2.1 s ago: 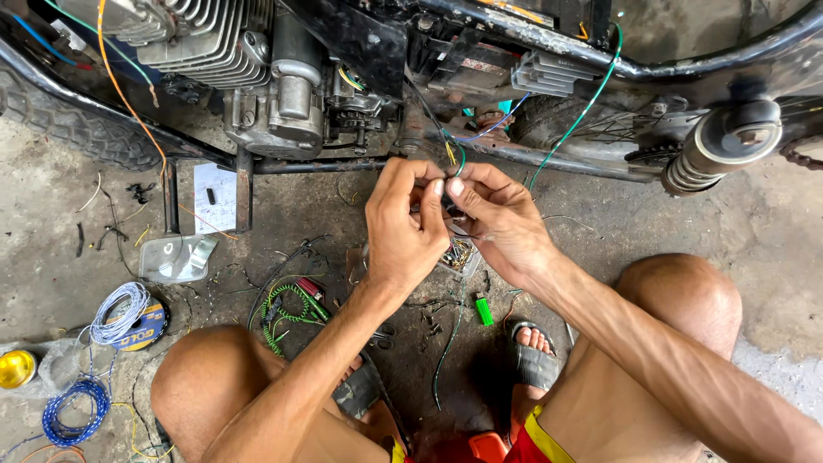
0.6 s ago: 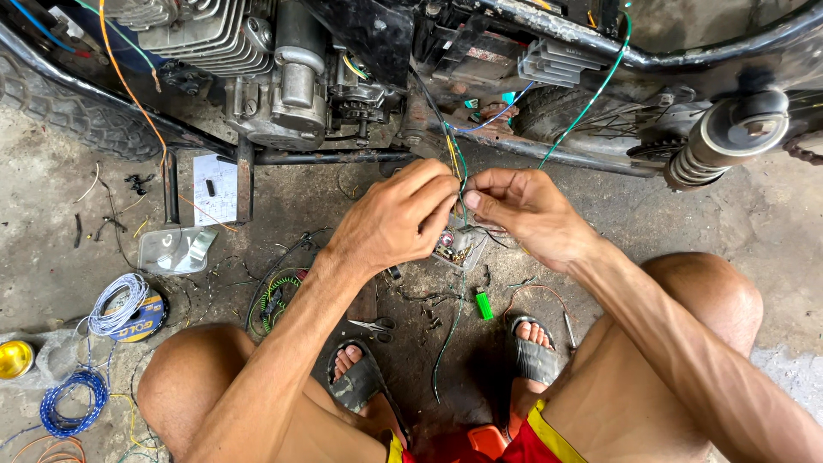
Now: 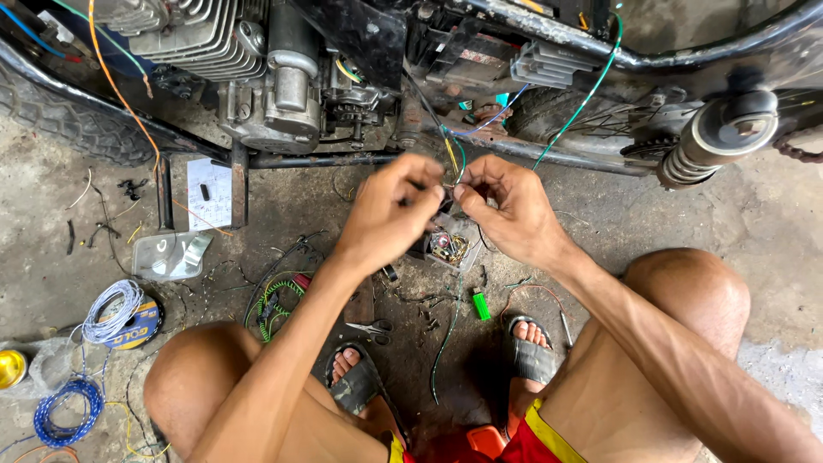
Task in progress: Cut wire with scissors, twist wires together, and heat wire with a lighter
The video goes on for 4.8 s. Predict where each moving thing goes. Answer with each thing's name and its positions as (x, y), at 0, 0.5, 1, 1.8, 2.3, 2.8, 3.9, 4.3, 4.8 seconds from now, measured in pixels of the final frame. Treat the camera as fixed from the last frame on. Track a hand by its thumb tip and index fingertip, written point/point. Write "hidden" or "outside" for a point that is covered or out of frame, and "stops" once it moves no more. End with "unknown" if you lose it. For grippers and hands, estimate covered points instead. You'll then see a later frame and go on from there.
left hand: (443, 194)/(448, 196) (454, 202)/(462, 188) (444, 202)/(464, 170) (455, 191)/(459, 192) (448, 191)/(453, 181) (448, 193)/(459, 195) (449, 201)/(459, 182) (455, 197)/(459, 196) (460, 203)/(462, 193)
right hand: (459, 194)/(455, 188) (465, 196)/(461, 195) (472, 183)/(470, 189) (470, 186)/(466, 185) (469, 181)/(464, 187) (463, 190)/(458, 192) (471, 187)/(465, 195) stops

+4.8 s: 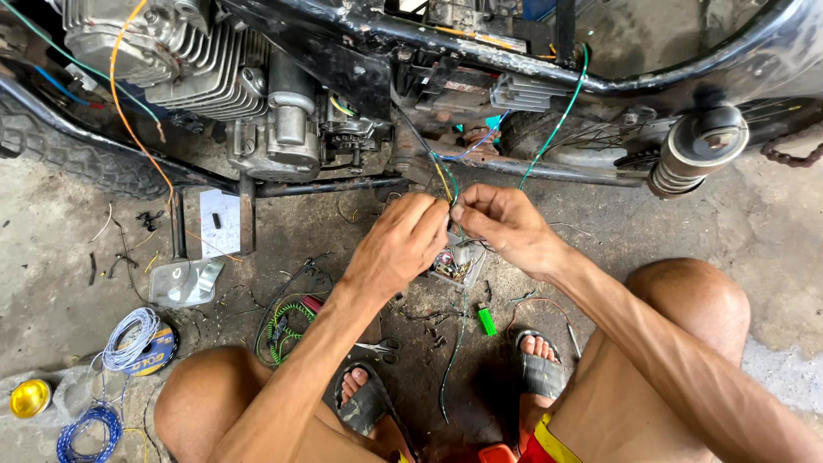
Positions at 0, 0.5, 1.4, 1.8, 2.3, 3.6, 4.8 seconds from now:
short green harness wire: (451, 179) (450, 178) (448, 183) (444, 184) (441, 175) (436, 182) (433, 179)
white plastic connector with short wires: (468, 243) hidden hidden hidden hidden (445, 245) (486, 235)
left hand: (447, 222)/(449, 212) (426, 216)/(438, 217) (435, 214)/(444, 228) (441, 213)/(449, 212) (444, 205)/(450, 202) (444, 222)/(450, 212) (443, 212)/(446, 211)
right hand: (458, 211)/(450, 216) (457, 210)/(447, 212) (458, 229)/(450, 219) (452, 234)/(449, 229) (454, 218)/(448, 226) (454, 234)/(449, 231) (461, 218)/(459, 213)

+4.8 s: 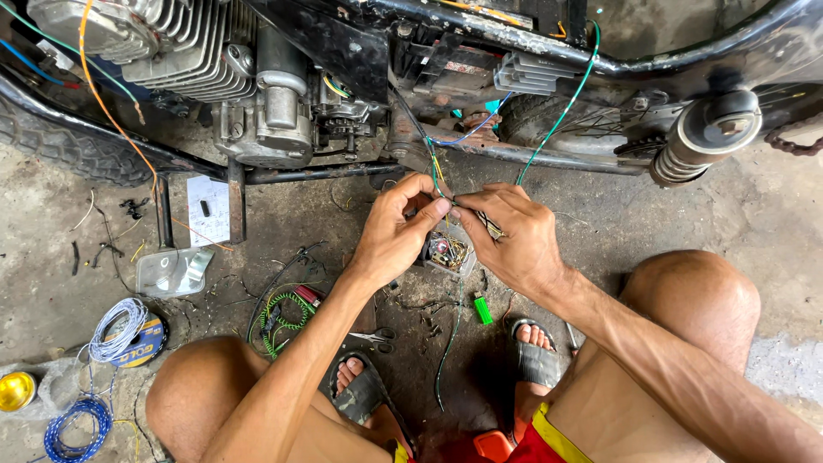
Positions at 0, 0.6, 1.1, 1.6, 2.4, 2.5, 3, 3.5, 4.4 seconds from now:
short green harness wire: (433, 167) (438, 167) (442, 172) (435, 176) (448, 182) (448, 182) (448, 177) (448, 178) (469, 169)
white plastic connector with short wires: (489, 226) (469, 234) (453, 240) (455, 231) (448, 259) (448, 259) (449, 264) (464, 242) (494, 215)
left hand: (443, 202)/(447, 201) (443, 197)/(454, 198) (448, 209)/(453, 210) (428, 204)/(438, 207) (448, 247)/(442, 212) (436, 239)/(438, 220) (442, 245)/(443, 234) (454, 246)/(450, 233) (376, 182)/(393, 179)
right hand: (463, 208)/(460, 204) (466, 203)/(460, 204) (465, 224)/(466, 192) (496, 208)/(464, 204) (472, 238)/(462, 223) (474, 234)/(465, 222) (477, 236)/(465, 223) (465, 261)/(458, 198) (459, 233)/(465, 204)

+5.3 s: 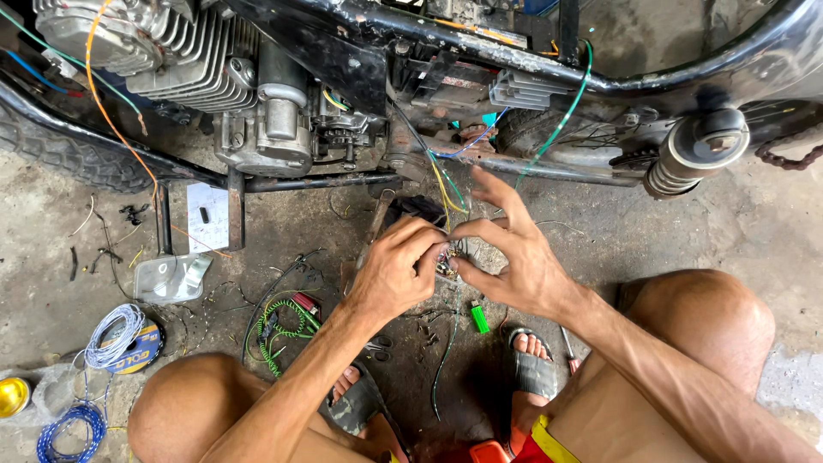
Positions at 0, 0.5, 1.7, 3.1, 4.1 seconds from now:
white plastic connector with short wires: (471, 256) (462, 272) (478, 251) hidden hidden
left hand: (444, 240)/(446, 246) (444, 238)/(446, 245) (442, 243)/(447, 233) (429, 259)/(436, 235) (441, 246)/(437, 224)
right hand: (458, 260)/(458, 237) (459, 249)/(452, 252) (466, 253)/(461, 247) (448, 254)/(447, 251) (456, 242)/(456, 239)

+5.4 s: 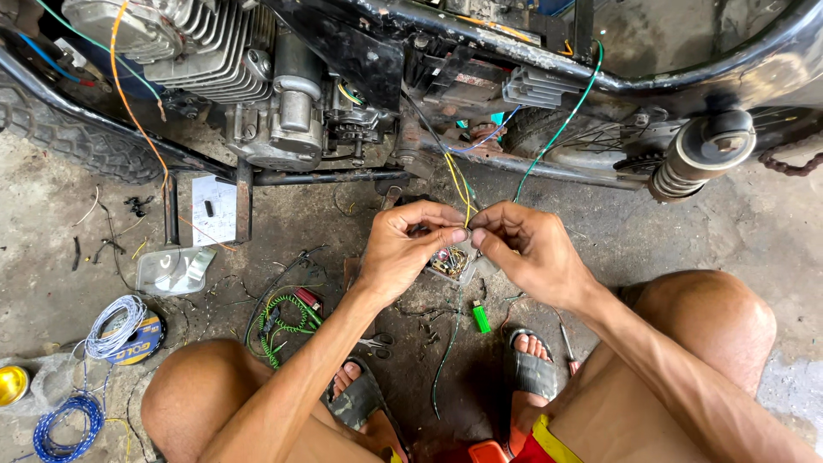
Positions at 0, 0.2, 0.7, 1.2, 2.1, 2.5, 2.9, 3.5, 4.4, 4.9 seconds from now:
pair of yellow harness wires: (459, 188) (460, 188) (462, 189) (454, 179) (445, 174) (452, 188) (449, 183) stops
white plastic connector with short wires: (481, 253) (495, 263) (504, 257) (507, 236) (512, 238) (513, 237) (505, 242) (503, 259) (510, 253) (508, 253)
left hand: (465, 230)/(464, 213) (476, 233)/(471, 219) (472, 230)/(472, 222) (465, 225)/(482, 213) (466, 216)/(472, 212) (455, 220)/(458, 221) (454, 221)/(465, 211) (459, 224)/(471, 221) stops
right hand: (481, 239)/(473, 230) (488, 227)/(477, 234) (484, 230)/(478, 235) (479, 233)/(478, 232) (480, 227)/(475, 221) (478, 223)/(476, 220) (472, 229)/(469, 225) (480, 226)/(475, 226) (486, 218)/(479, 224) (487, 217)/(477, 222)

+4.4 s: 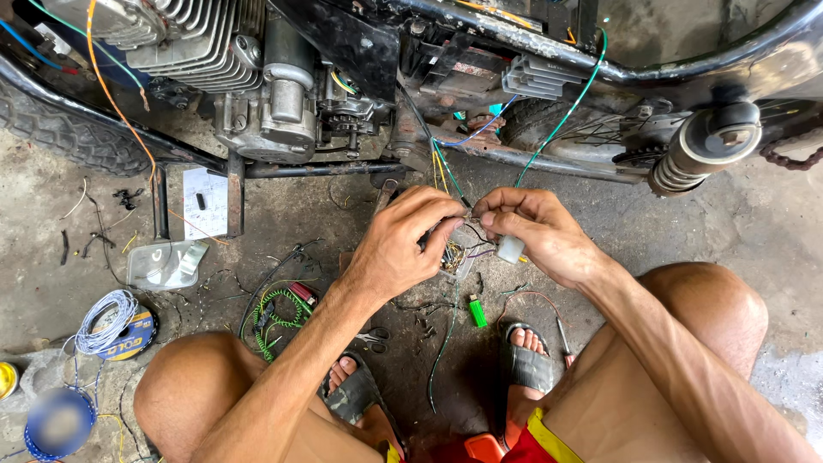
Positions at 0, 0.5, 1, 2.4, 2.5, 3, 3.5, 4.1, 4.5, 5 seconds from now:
pair of yellow harness wires: (440, 174) (445, 171) (451, 175) (455, 178) (454, 178) (454, 180) (458, 184) (452, 178) stops
white plastic connector with short wires: (509, 248) (507, 248) (509, 246) (516, 232) (522, 229) (514, 236) (530, 234) (525, 239) (527, 237) (514, 240)
left hand: (457, 218)/(470, 212) (473, 230)/(474, 213) (470, 228)/(465, 221) (458, 226)/(459, 221) (442, 218)/(444, 209) (462, 226)/(469, 227) (439, 209)/(446, 206) (456, 216)/(466, 221) (469, 221)/(478, 212) (455, 217)/(465, 217)
right hand: (484, 212)/(477, 218) (485, 211)/(475, 216) (484, 213)/(476, 218) (489, 225)/(482, 222) (493, 220)/(489, 216) (483, 227)/(480, 222) (501, 222)/(495, 214) (491, 230)/(484, 222) (492, 225)/(491, 219) (490, 229)/(485, 214)

